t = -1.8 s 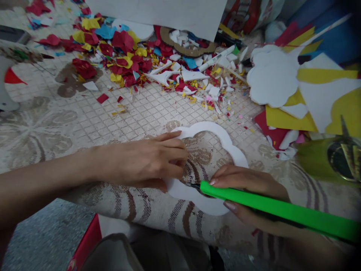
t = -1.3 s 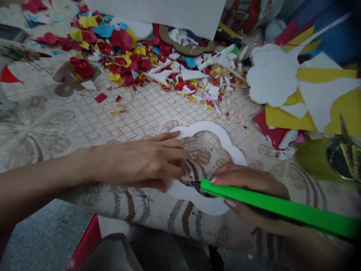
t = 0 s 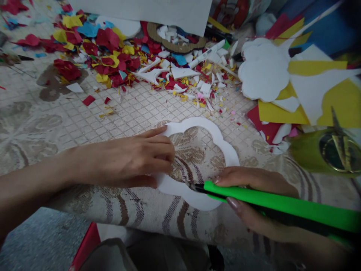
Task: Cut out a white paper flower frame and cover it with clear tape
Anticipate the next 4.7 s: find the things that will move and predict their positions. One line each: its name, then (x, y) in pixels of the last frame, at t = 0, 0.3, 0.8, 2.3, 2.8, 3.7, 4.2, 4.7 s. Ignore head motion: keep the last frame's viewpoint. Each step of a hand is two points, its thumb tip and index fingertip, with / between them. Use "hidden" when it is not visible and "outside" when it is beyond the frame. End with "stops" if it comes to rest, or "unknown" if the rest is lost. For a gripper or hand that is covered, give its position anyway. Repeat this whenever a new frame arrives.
white paper flower frame: (195, 163) (195, 162) (196, 162) (194, 162) (205, 138) (330, 38) (280, 62) (248, 78)
green and black utility knife: (275, 208) (271, 211) (268, 221) (316, 160) (314, 157) hidden outside outside
left hand: (159, 178)/(167, 183) (159, 178)/(168, 184) (160, 178)/(170, 183) (159, 179)/(168, 172) (165, 176)/(174, 165) (203, 252)/(198, 194) (245, 234)/(234, 185) unknown
right hand: (230, 194)/(216, 189) (226, 194)/(212, 188) (223, 203)/(212, 192) (269, 137)/(271, 127) (278, 133)/(296, 109) outside unknown

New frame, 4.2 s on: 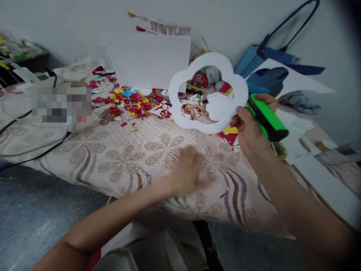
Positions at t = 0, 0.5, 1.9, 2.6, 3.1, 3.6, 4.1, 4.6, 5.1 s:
white paper flower frame: (203, 106) (197, 111) (196, 115) (188, 141) (186, 145) (184, 149) stops
green and black utility knife: (254, 127) (247, 125) (250, 138) (232, 139) (231, 141) (229, 142) (230, 141) (229, 141) (226, 141)
left hand: (211, 188)/(204, 164) (209, 198)/(217, 197) (172, 126)/(170, 128) (168, 120)/(169, 114) (166, 115)/(168, 121) (168, 121)/(166, 127) (170, 127)/(168, 126) stops

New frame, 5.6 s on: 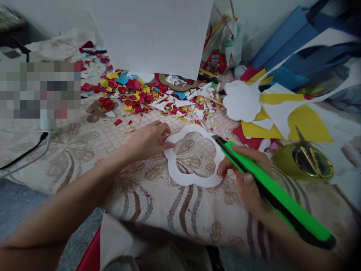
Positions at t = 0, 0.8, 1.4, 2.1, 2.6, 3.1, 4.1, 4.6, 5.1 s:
green and black utility knife: (268, 188) (238, 200) (235, 198) (238, 195) (246, 186) (237, 186) (239, 178) (241, 174) (242, 168)
left hand: (172, 145)/(171, 137) (174, 168)/(179, 165) (177, 169)/(179, 166) (180, 173)/(178, 169) (179, 173)/(179, 169) (178, 173)/(176, 169) (179, 174)/(177, 169) (179, 174)/(179, 168) (179, 175)/(183, 163)
right hand: (243, 173)/(236, 150) (203, 185)/(196, 171) (201, 186)/(193, 174) (204, 183)/(195, 175) (208, 178)/(200, 168) (206, 179)/(197, 169) unknown

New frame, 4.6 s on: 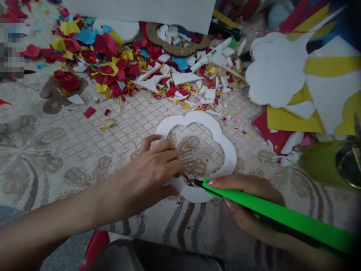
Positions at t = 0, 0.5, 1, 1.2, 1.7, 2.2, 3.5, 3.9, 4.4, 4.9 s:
white paper flower frame: (195, 156) (194, 156) (195, 156) (195, 156) (195, 156) (196, 153) (213, 143) (218, 134) (216, 136) (214, 133)
green and black utility knife: (276, 216) (280, 208) (278, 214) (277, 217) (293, 195) (339, 172) (319, 174) (328, 183) (321, 174) (313, 173)
left hand: (178, 187)/(178, 181) (177, 188)/(182, 174) (179, 184)/(183, 177) (178, 183)/(183, 177) (177, 184)/(184, 178) (178, 179)/(185, 178) (163, 116)/(167, 108) (168, 124)/(174, 117) (167, 117)/(174, 121) (174, 129)/(176, 121)
right hand: (224, 193)/(209, 191) (228, 189)/(214, 185) (224, 193)/(210, 191) (220, 197)/(207, 194) (238, 178)/(230, 169) (285, 146)/(288, 134) (263, 148)/(287, 130) (269, 150)/(300, 133) (268, 147)/(290, 131) (265, 148)/(282, 128)

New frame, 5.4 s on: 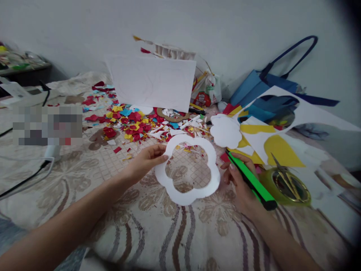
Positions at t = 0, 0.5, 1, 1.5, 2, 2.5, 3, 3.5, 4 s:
white paper flower frame: (188, 169) (186, 170) (185, 171) (187, 177) (182, 175) (182, 175) (182, 175) (182, 175) (180, 177)
green and black utility knife: (250, 179) (247, 180) (245, 182) (229, 188) (231, 167) (232, 161) (236, 147) stops
gold-handled scissors: (283, 176) (283, 176) (283, 176) (283, 176) (283, 176) (283, 176) (283, 176) (282, 172) (292, 164)
left hand: (171, 157)/(172, 153) (173, 158)/(172, 155) (173, 158)/(172, 155) (185, 167)/(186, 159) (219, 182)/(213, 177) (218, 189)/(214, 182) (164, 143)/(162, 141) (161, 144)/(158, 148) (166, 156)/(163, 152)
right hand: (230, 165)/(233, 156) (226, 166)/(227, 158) (224, 169)/(225, 158) (221, 178)/(224, 163) (243, 174)/(257, 155) (234, 168)/(228, 167) (233, 158)/(233, 143) (278, 173)/(282, 170) (284, 178)/(289, 168)

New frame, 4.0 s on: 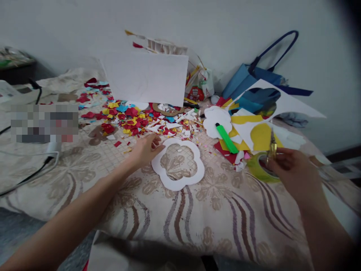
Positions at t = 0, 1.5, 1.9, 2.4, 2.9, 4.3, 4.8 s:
white paper flower frame: (178, 163) (178, 174) (182, 174) (182, 173) (183, 172) (183, 171) (181, 168)
gold-handled scissors: (273, 147) (212, 161) (206, 162) (205, 162) (207, 161) (208, 161) (215, 160)
left hand: (164, 147)/(161, 144) (168, 149)/(169, 147) (169, 149)/(170, 151) (170, 150)/(171, 150) (169, 150)/(170, 150) (169, 149)/(170, 149) (166, 145)/(166, 145)
right hand: (265, 158)/(270, 151) (206, 169)/(209, 163) (205, 169)/(212, 168) (205, 169)/(212, 169) (205, 168)/(213, 169) (208, 167)/(215, 170) (215, 167)/(219, 168)

